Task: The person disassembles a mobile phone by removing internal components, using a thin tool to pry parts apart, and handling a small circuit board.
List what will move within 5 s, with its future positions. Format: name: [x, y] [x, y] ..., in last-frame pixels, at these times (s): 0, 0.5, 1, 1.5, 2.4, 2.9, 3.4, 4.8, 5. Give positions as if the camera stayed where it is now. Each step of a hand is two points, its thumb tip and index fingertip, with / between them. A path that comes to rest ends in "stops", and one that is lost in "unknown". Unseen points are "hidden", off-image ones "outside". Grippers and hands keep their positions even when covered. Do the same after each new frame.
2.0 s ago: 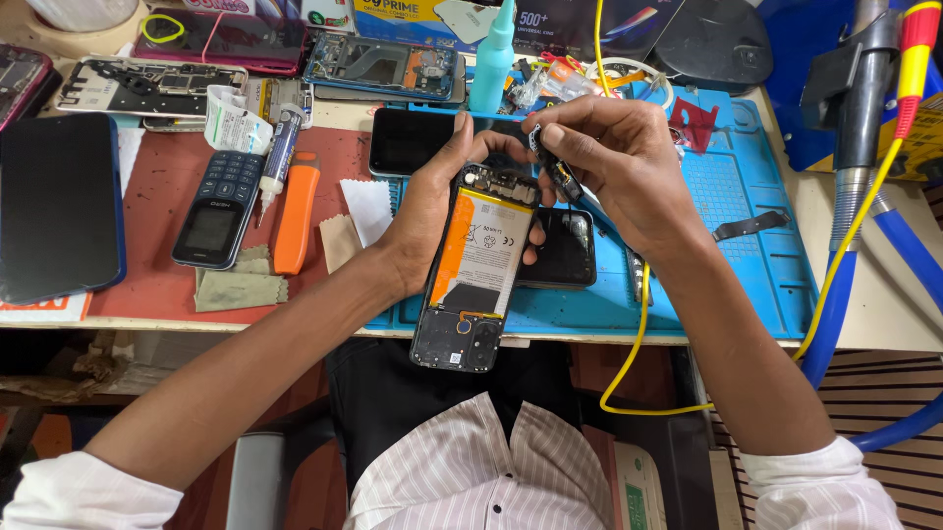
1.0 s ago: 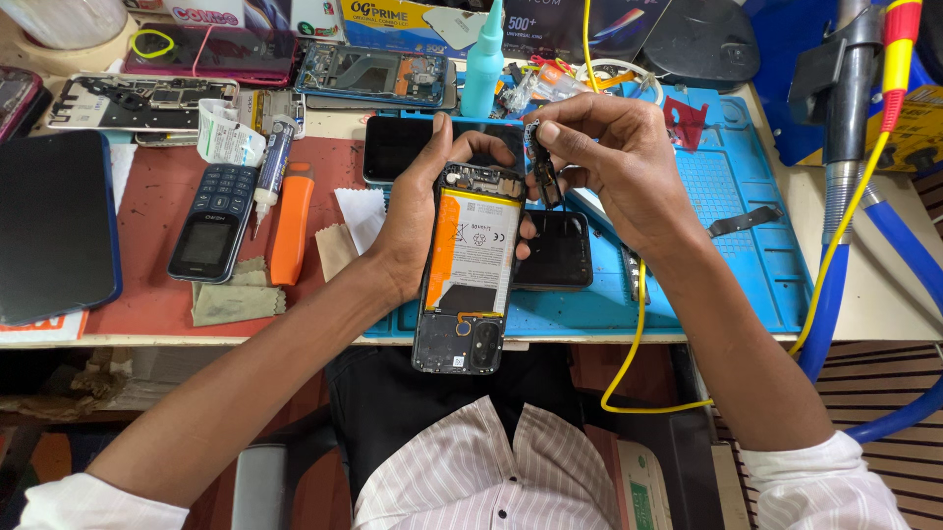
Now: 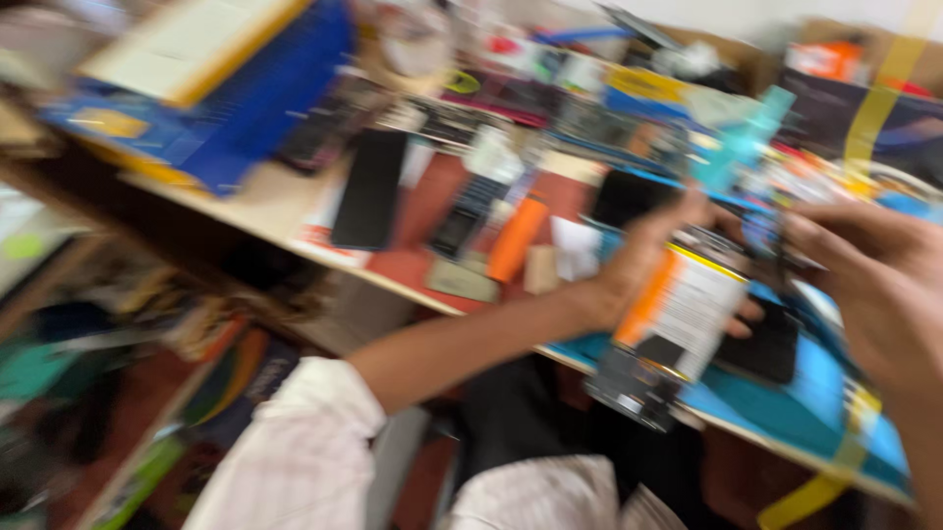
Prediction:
opened smartphone with exposed battery: [670, 324] [483, 267] [497, 268] stops
black plastic speaker cover piece: [781, 262] hidden hidden hidden hidden hidden [614, 279] stops
black tweezers: hidden hidden hidden hidden hidden hidden [575, 165] [601, 184] [601, 184]
small circuit board: [514, 185] [509, 181] hidden hidden [520, 188] [514, 195] [530, 197] [517, 191] [515, 191]
left hand: [696, 180]/[750, 231] [443, 110]/[523, 157] [458, 111]/[534, 152] [454, 116]/[536, 158] [445, 115]/[531, 157] [468, 124]/[531, 176] [527, 210]/[531, 178] [544, 220]/[537, 178] [544, 220]/[537, 178]
right hand: [807, 233]/[793, 223] [543, 193]/[542, 177] [506, 194]/[518, 172] [503, 197]/[509, 178] [532, 171]/[535, 152] [529, 200]/[532, 171] [590, 143]/[590, 129] [577, 194]/[606, 180] [577, 194]/[605, 181]

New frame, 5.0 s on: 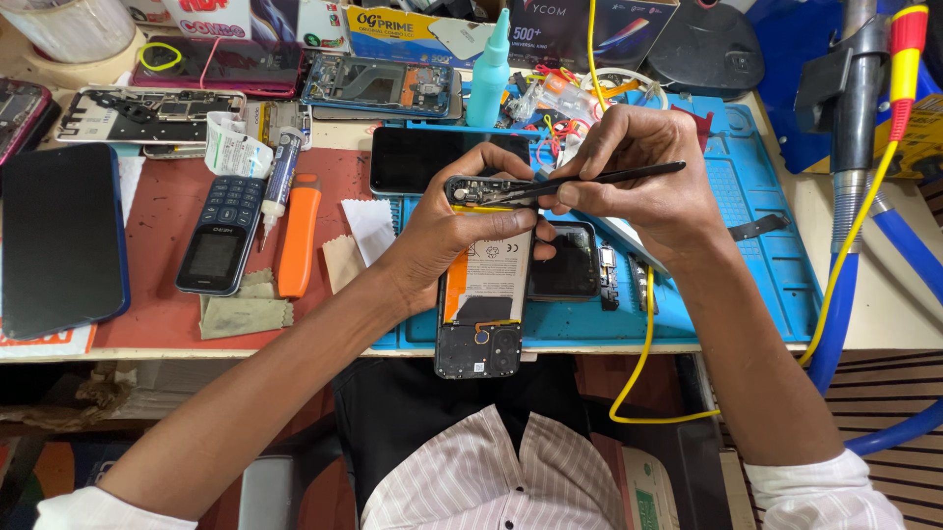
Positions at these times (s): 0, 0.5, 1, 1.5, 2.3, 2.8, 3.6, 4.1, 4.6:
black tweezers: [589, 181] [588, 179] [591, 181] [591, 175] [581, 175] [585, 183] [636, 124] [620, 140] [636, 218]
left hand: [533, 220]/[525, 177] [531, 220]/[523, 177] [532, 219]/[524, 175] [533, 220]/[520, 176] [531, 198]/[525, 176] [537, 219]/[526, 177] [522, 212]/[521, 179] [525, 216]/[521, 189] [530, 221]/[531, 197]
right hand: [566, 192]/[594, 177] [568, 188]/[596, 173] [569, 187]/[596, 174] [564, 187]/[588, 170] [569, 179]/[595, 167] [563, 190]/[596, 180] [602, 130]/[608, 121] [596, 179]/[616, 190] [619, 267]/[637, 244]

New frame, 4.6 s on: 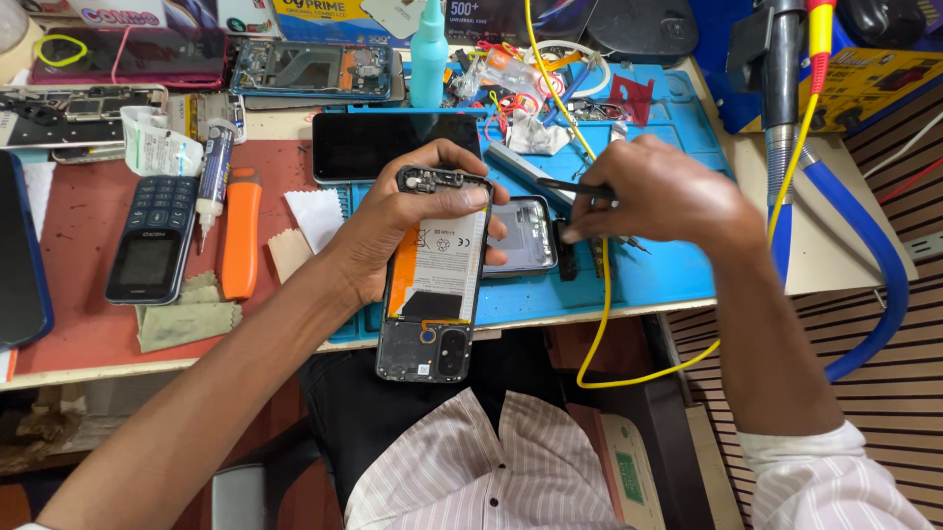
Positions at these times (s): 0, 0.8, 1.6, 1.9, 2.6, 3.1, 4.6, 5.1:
black plastic speaker cover piece: [564, 250] [510, 226] stops
black tweezers: [586, 190] [568, 154] [532, 138] [525, 167] [520, 158] [519, 159] [527, 155] [520, 162]
small circuit board: [460, 181] [466, 191] [443, 174] [444, 181] [440, 177] [437, 179] [437, 178] [445, 178]
left hand: [478, 199]/[479, 176] [484, 220]/[482, 174] [468, 192]/[461, 162] [476, 194]/[470, 170] [471, 190]/[463, 168] [468, 188]/[463, 168] [469, 190]/[462, 169] [399, 134]/[456, 154]
right hand: [575, 240]/[590, 216] [525, 189]/[528, 177] [521, 154]/[521, 135] [525, 182]/[509, 150] [503, 171]/[497, 149] [501, 170]/[493, 147] [509, 167]/[506, 144] [500, 174]/[500, 152]

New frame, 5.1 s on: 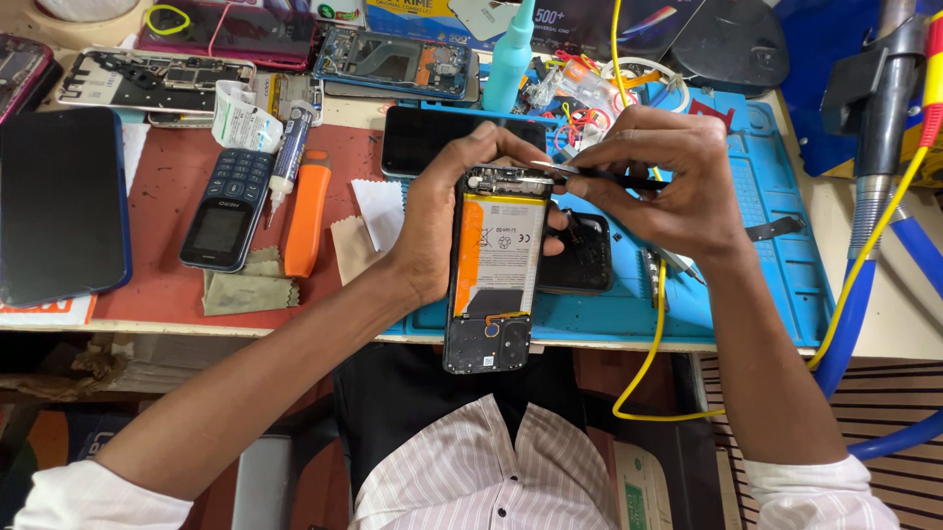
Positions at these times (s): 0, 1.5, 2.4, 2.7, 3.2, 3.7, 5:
opened smartphone with exposed battery: [497, 269] [492, 271] [490, 267] [486, 266] [489, 266] [488, 258] [558, 136]
black tweezers: [597, 175] [568, 189] [559, 185] [560, 185] [560, 183] [591, 181] [689, 74]
small circuit board: [522, 183] [509, 184] [505, 182] [504, 180] [504, 178] [505, 169] [510, 213]
left hand: [485, 133]/[535, 159] [541, 199]/[522, 174] [538, 201]/[519, 172] [536, 199]/[519, 172] [535, 196]/[518, 169] [444, 104]/[527, 144] [500, 93]/[566, 133]
right hand: [573, 184]/[577, 162] [550, 197]/[550, 175] [551, 197]/[549, 175] [548, 196]/[547, 176] [544, 197]/[544, 171] [556, 181]/[565, 152] [693, 60]/[682, 42]

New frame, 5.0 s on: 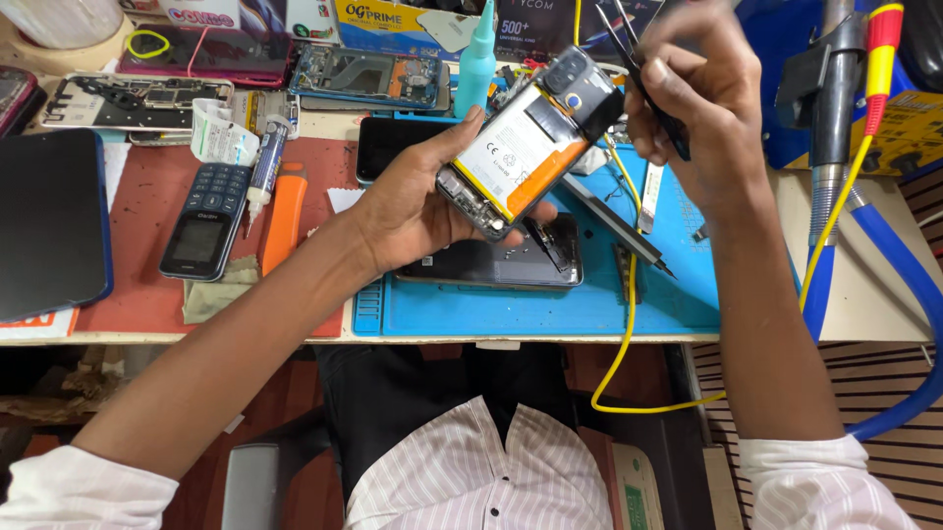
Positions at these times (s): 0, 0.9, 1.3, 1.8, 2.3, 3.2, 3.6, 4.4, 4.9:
opened smartphone with exposed battery: [530, 143] [473, 96] [464, 100] [458, 121] [467, 133] [462, 93] [458, 86] [482, 105] [481, 101]
black tweezers: [645, 81] [621, 109] [617, 201] [505, 454] [535, 342] [598, 103] [598, 116] [578, 138] [578, 130]
small circuit board: [488, 218] [513, 175] [508, 172] [497, 187] [497, 196] [505, 180] [508, 178] [509, 199] [511, 194]
left hand: [472, 103]/[539, 140] [504, 190]/[460, 66] [500, 187]/[441, 66] [494, 194]/[444, 86] [489, 188]/[443, 98] [484, 186]/[436, 64] [483, 183]/[424, 61] [491, 201]/[463, 80] [485, 199]/[463, 75]
right hand: [654, 68]/[643, 51] [601, 132]/[584, 121] [569, 166]/[584, 148] [569, 300]/[558, 268] [498, 483]/[486, 477] [571, 131]/[589, 106] [557, 139]/[586, 116] [563, 158]/[569, 137] [571, 148]/[571, 123]

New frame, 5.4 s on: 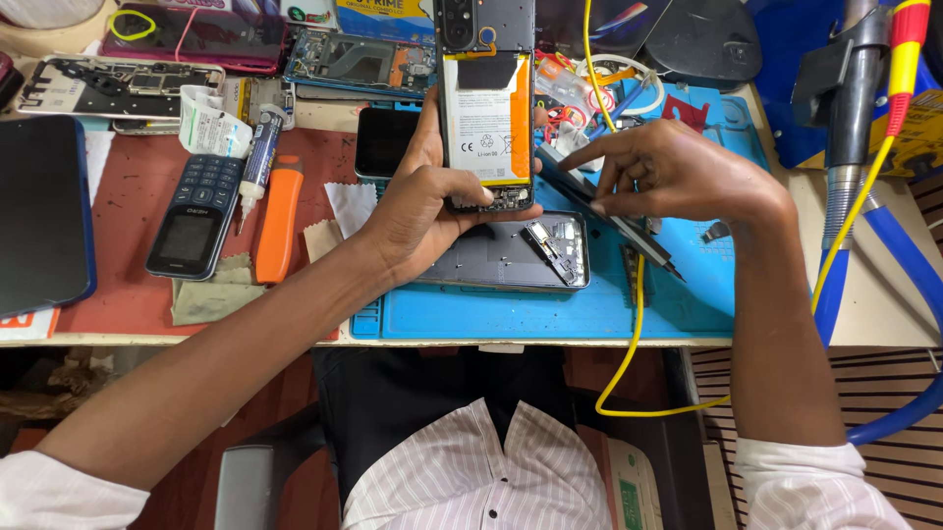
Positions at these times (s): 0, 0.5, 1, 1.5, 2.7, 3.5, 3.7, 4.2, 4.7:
opened smartphone with exposed battery: [488, 97] [490, 101] [490, 104] [485, 106] [481, 117] [454, 168] [430, 143] [420, 133] [427, 135]
small circuit board: [513, 197] [509, 197] [520, 199] [537, 208] [538, 210] [559, 163] [554, 154] [547, 162] [557, 156]
teal squeeze bottle: hidden hidden hidden hidden [489, 43] [489, 43] [489, 43] [507, 46] [522, 56]
left hand: [482, 198]/[461, 68] [479, 207]/[462, 76] [503, 206]/[479, 75] [514, 198]/[483, 86] [430, 96]/[486, 87] [481, 171]/[467, 95] [471, 181]/[443, 80] [425, 179]/[435, 79] [420, 176]/[452, 87]
right hand: [606, 210]/[576, 173] [534, 212]/[524, 182] [528, 219]/[518, 195] [565, 224]/[551, 198] [537, 219]/[539, 200] [562, 173]/[549, 158] [560, 167]/[548, 149] [544, 183]/[535, 153] [556, 183]/[548, 153]

